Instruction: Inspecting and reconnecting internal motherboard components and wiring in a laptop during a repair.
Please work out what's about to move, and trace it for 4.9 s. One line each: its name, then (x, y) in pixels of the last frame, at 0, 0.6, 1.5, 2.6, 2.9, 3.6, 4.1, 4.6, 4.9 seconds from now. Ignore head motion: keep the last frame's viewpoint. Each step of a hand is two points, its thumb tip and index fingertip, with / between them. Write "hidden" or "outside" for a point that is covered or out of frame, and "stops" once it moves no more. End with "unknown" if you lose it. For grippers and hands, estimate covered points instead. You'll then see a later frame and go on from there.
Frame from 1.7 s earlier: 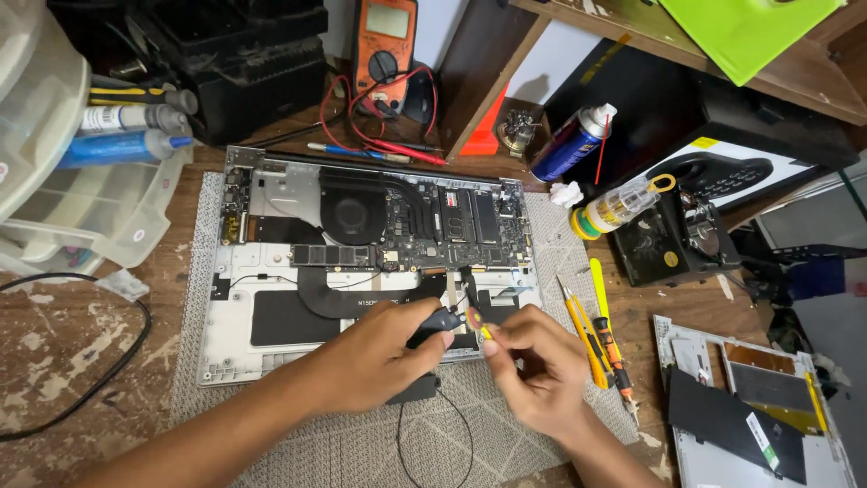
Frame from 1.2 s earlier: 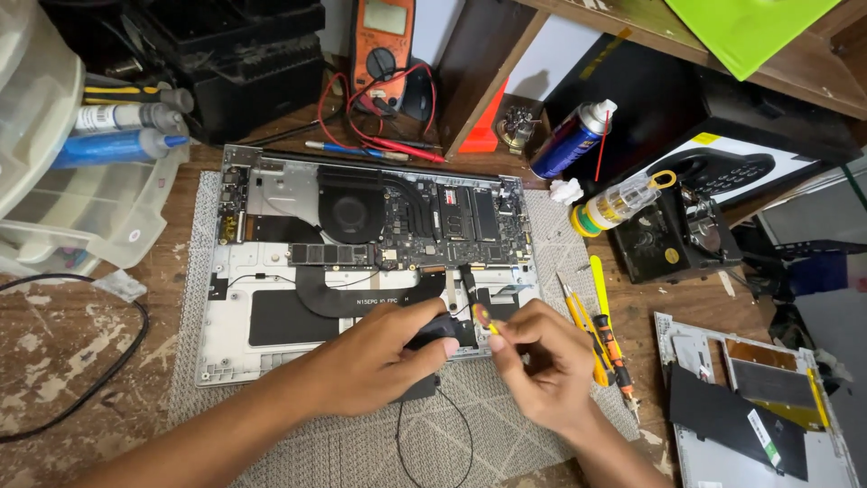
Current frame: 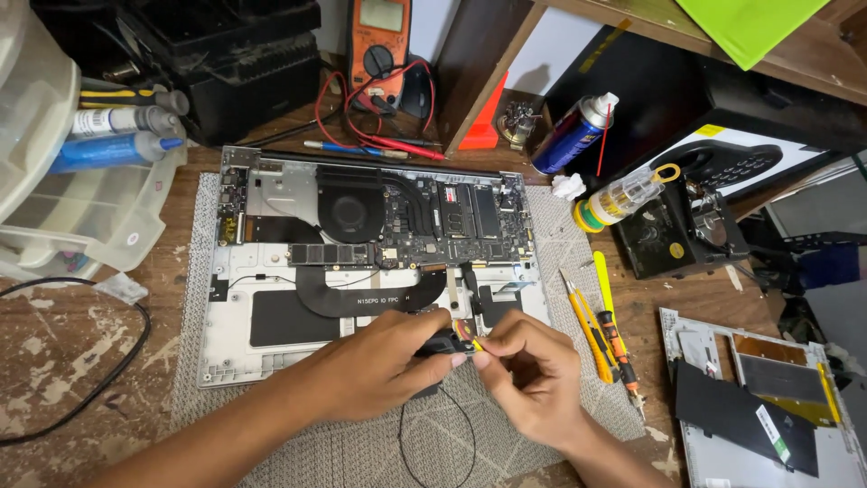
yellow toothbrush: (478, 347) (484, 348) (514, 404) stops
left hand: (459, 359)/(445, 363) (459, 360)/(441, 363) (464, 358)/(448, 361) (462, 349)/(456, 353) (464, 351)/(447, 359) (465, 353)/(463, 347) (463, 354)/(464, 334) (456, 348)/(458, 334) (460, 349)/(460, 348)

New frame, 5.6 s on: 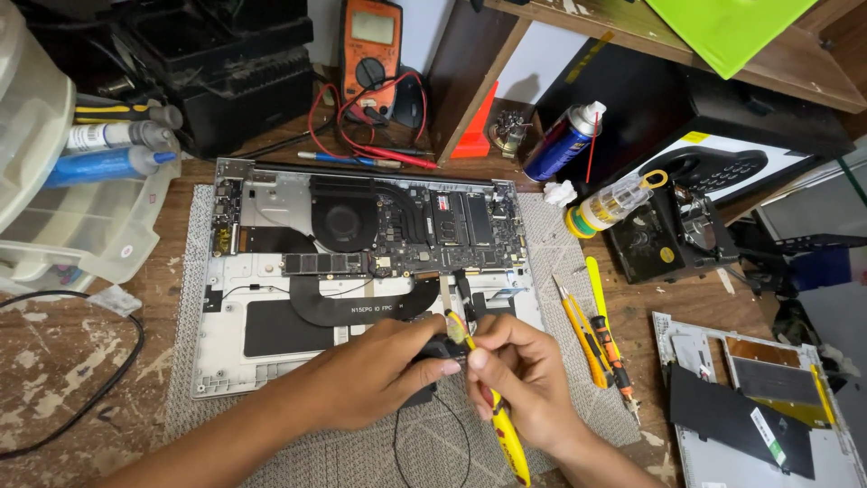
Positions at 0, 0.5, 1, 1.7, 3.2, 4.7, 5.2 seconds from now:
black laptop speaker module: (439, 348) (431, 334) (426, 334) (425, 330) (421, 359) (420, 343) (421, 334)
yellow toothbrush: (497, 404) (478, 356) (464, 345) (462, 342) (456, 353) (467, 352) (487, 360)
left hand: (456, 363)/(462, 349) (453, 350)/(420, 363) (444, 345)/(434, 366) (446, 338)/(421, 363) (429, 380)/(400, 385) (451, 364)/(410, 384) (453, 348)/(444, 363)
right hand: (471, 357)/(481, 366) (468, 364)/(488, 373) (455, 358)/(475, 369) (456, 355)/(471, 365) (458, 362)/(455, 353) (466, 362)/(481, 364) (479, 345)/(487, 354)

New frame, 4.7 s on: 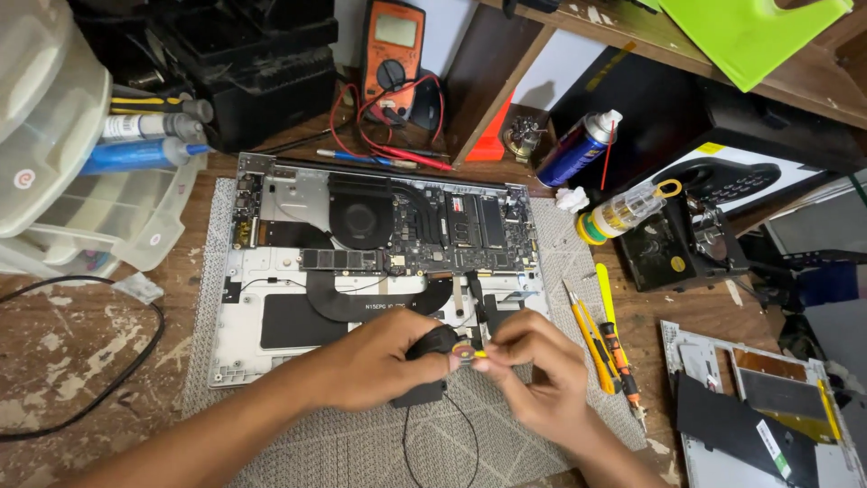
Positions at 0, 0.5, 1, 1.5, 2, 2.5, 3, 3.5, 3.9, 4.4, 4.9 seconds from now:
black laptop speaker module: (435, 343) (437, 334) (441, 342) (442, 346) (441, 345) (440, 336) (444, 344) (435, 358) stops
yellow toothbrush: (481, 354) (501, 362) (502, 403) (489, 403) (510, 382) (481, 349) (504, 385) (488, 351) (479, 362) (472, 362) (479, 360)
left hand: (465, 365)/(424, 383) (468, 349)/(458, 364) (467, 356)/(446, 374) (464, 360)/(437, 374) (472, 360)/(452, 371) (457, 347)/(433, 369) (458, 356)/(435, 375) (446, 376)/(418, 391) (438, 384)/(411, 391) (448, 381)/(422, 390) (448, 379)/(427, 392)
right hand: (480, 363)/(494, 366) (494, 347)/(501, 356) (480, 360)/(483, 380) (471, 363)/(482, 371) (499, 354)/(507, 356) (470, 358)/(489, 375) (490, 360)/(513, 383) (492, 360)/(489, 348) (483, 371)/(483, 361) (477, 372)/(477, 364) (483, 367)/(480, 360)

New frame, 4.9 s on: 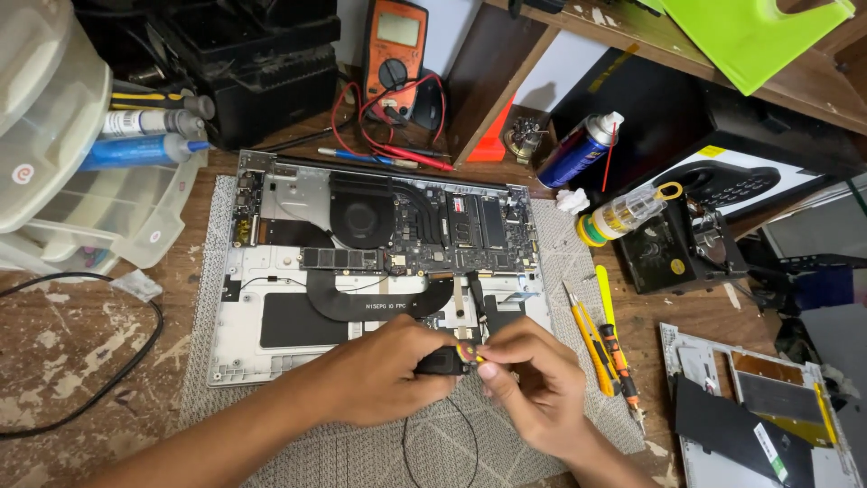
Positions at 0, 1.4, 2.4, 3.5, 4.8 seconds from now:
black laptop speaker module: (439, 362) (444, 333) (446, 339) (442, 351) (441, 368)
yellow toothbrush: (481, 359) (496, 354) (494, 356) (489, 359) (511, 368)
left hand: (449, 378)/(428, 391) (466, 348)/(441, 369) (463, 352)/(430, 373) (471, 367)/(454, 385) (459, 384)/(432, 388)
right hand: (484, 367)/(482, 360) (492, 362)/(508, 370) (496, 364)/(502, 363) (493, 370)/(502, 376) (510, 356)/(497, 323)

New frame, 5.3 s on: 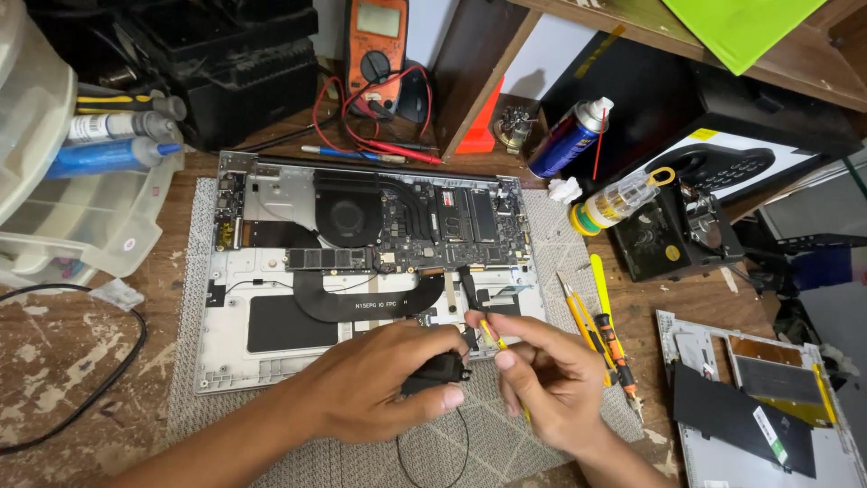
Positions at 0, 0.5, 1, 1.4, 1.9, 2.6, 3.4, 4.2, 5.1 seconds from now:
black laptop speaker module: (436, 370) (442, 362) (440, 358) (439, 359) (440, 365) (436, 335) (436, 326) (446, 342) (437, 335)
yellow toothbrush: (505, 362) (499, 339) (491, 356) (481, 358) (485, 359) (495, 377) (505, 387) (494, 403) (567, 329)
left hand: (461, 394)/(458, 376) (464, 380)/(470, 360) (459, 376)/(468, 358) (461, 378)/(465, 359) (462, 384)/(460, 372) (451, 351)/(450, 321) (453, 339)/(440, 321) (458, 361)/(443, 346) (452, 348)/(437, 349)
right hand: (503, 354)/(493, 319) (499, 347)/(492, 313) (497, 363)/(498, 348) (485, 368)/(484, 354) (490, 368)/(485, 353) (483, 350)/(491, 349) (491, 347)/(503, 357) (483, 358)/(486, 357) (559, 289)/(565, 292)

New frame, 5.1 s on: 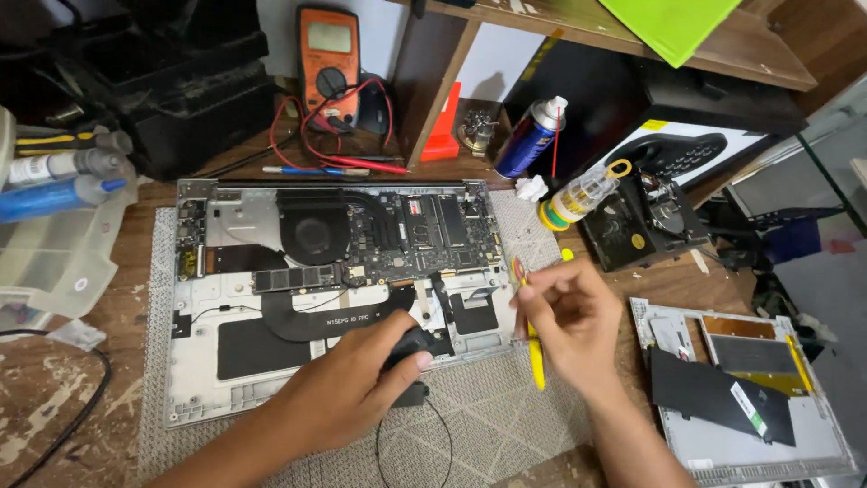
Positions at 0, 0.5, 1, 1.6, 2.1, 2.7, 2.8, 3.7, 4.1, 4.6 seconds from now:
black laptop speaker module: (410, 346) (397, 339) (390, 336) (385, 332) (370, 337) (347, 322) (349, 323) (386, 337) (397, 338) (399, 351)
small black cleaning brush: (440, 293) (440, 293) (440, 293) (440, 293) (440, 293) (440, 293) (440, 293) (457, 313) (457, 307) (486, 322)
left hand: (425, 357)/(411, 360) (418, 352)/(406, 356) (412, 351)/(405, 349) (397, 343)/(404, 343) (384, 336)/(384, 353) (345, 307)/(357, 314) (342, 308)/(360, 309) (398, 336)/(420, 334) (408, 343)/(420, 323) (415, 362)/(423, 336)
right hand: (524, 289)/(530, 292) (527, 286)/(528, 282) (549, 298)/(551, 298) (558, 302)/(568, 304) (569, 303)/(582, 295) (565, 270)/(549, 265) (552, 266)/(552, 264) (450, 321)/(442, 299) (452, 315)/(443, 291) (480, 334)/(474, 326)

